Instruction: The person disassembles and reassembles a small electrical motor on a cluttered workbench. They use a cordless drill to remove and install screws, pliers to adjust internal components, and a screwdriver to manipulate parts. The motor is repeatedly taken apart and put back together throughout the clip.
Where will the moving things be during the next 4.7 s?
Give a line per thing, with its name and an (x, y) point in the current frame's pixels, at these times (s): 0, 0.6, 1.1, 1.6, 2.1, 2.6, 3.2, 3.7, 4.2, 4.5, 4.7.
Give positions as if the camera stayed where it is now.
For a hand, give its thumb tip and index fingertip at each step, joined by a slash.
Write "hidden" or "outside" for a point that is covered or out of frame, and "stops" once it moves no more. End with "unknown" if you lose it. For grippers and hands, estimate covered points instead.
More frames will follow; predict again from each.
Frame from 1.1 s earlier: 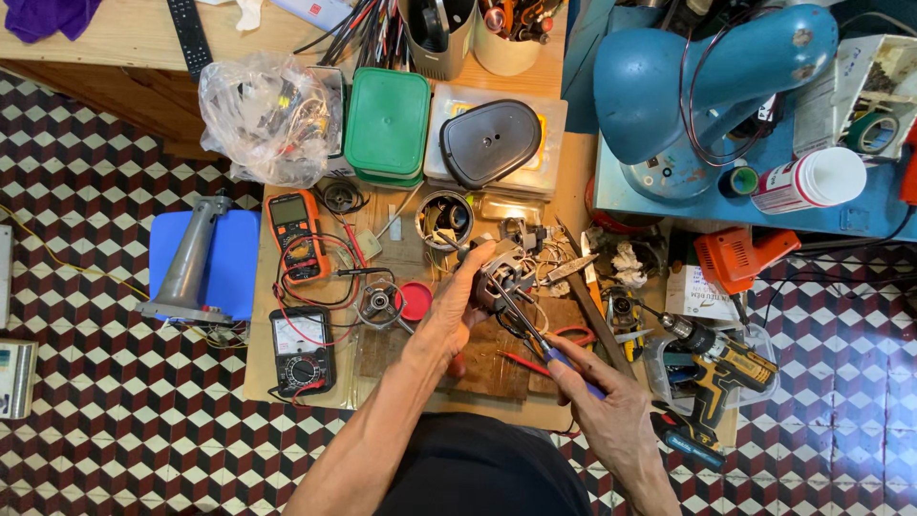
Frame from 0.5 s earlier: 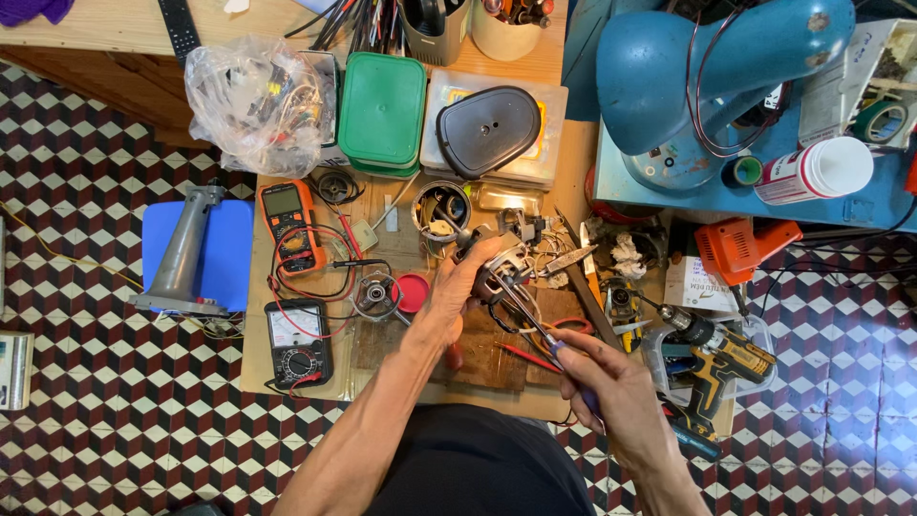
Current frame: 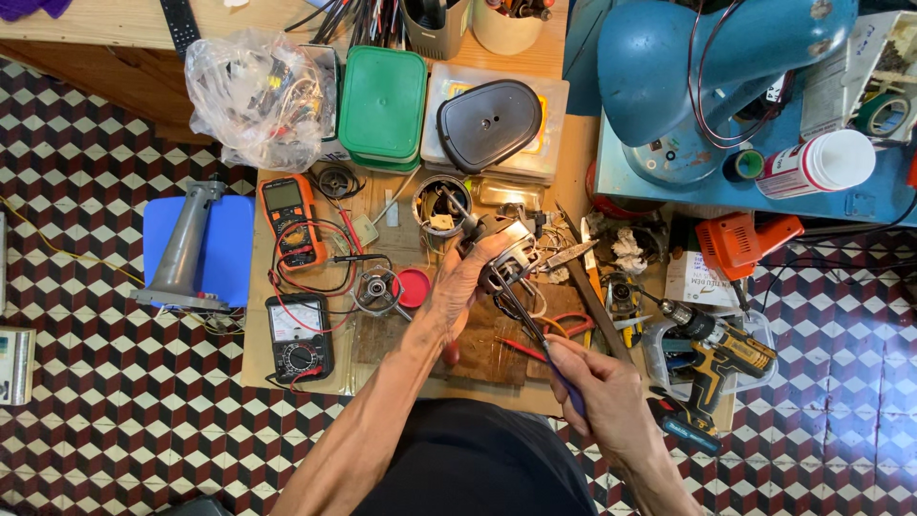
small metal electric motor: (500, 251) (479, 260) (475, 267) (476, 265) (483, 271) (488, 271) (488, 276) (486, 278) (487, 282) (486, 279) (495, 286)
purple-handled screwdriver: (545, 348) (551, 337) (550, 327) (557, 327) (562, 353) (567, 342) (563, 360) (568, 343) (570, 364) (568, 346) (578, 345)
left hand: (497, 241)/(495, 232) (466, 242)/(473, 239) (455, 240)/(477, 237) (468, 248)/(472, 239) (483, 265)/(489, 238) (494, 280)/(485, 231) (487, 278)/(492, 245) (483, 283)/(480, 247) (485, 282)/(492, 254) (490, 281)/(484, 256) (499, 291)/(495, 266)
right hand: (561, 352)/(544, 344) (562, 363)/(563, 333) (561, 347)/(557, 324) (565, 355)/(566, 322) (580, 345)/(568, 364) (564, 364)/(570, 333) (586, 365)/(555, 378) (569, 368)/(582, 341) (594, 365)/(557, 367) (575, 372)/(578, 345) (580, 373)/(587, 340)

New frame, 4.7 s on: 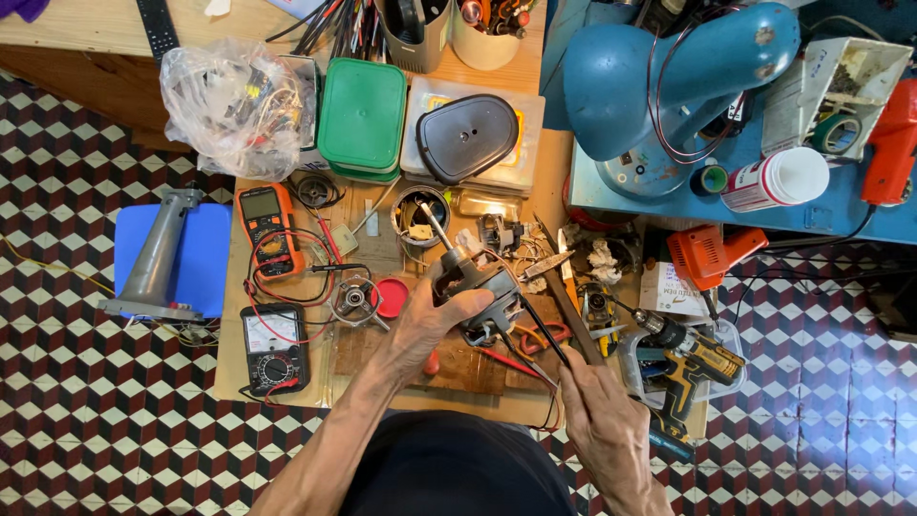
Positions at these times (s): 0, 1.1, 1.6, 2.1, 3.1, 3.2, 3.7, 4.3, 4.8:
small metal electric motor: (477, 295) (443, 259) (441, 251) (441, 257) (438, 269) (440, 269) (445, 275) (322, 438) (262, 466)
purple-handled screwdriver: (559, 353) (516, 352) (483, 353) (459, 355) (505, 337) (507, 337) (518, 332) (456, 215) (482, 250)
round tin can of small parts: (420, 216) (420, 216) (420, 216) (420, 216) (420, 216) (420, 216) (420, 216) (408, 211) (421, 260)
left hand: (481, 299)/(477, 275) (424, 227)/(446, 219) (418, 195)/(451, 207) (414, 194)/(434, 206) (412, 209)/(432, 221) (413, 210)/(435, 224) (413, 216)/(432, 235) (281, 395)/(335, 386) (237, 381)/(308, 381)
right hand: (561, 379)/(567, 348) (517, 385)/(521, 330) (486, 387)/(489, 329) (469, 398)/(468, 343) (509, 369)/(517, 327) (512, 370)/(521, 326) (522, 378)/(519, 327) (444, 223)/(460, 208) (473, 272)/(476, 259)

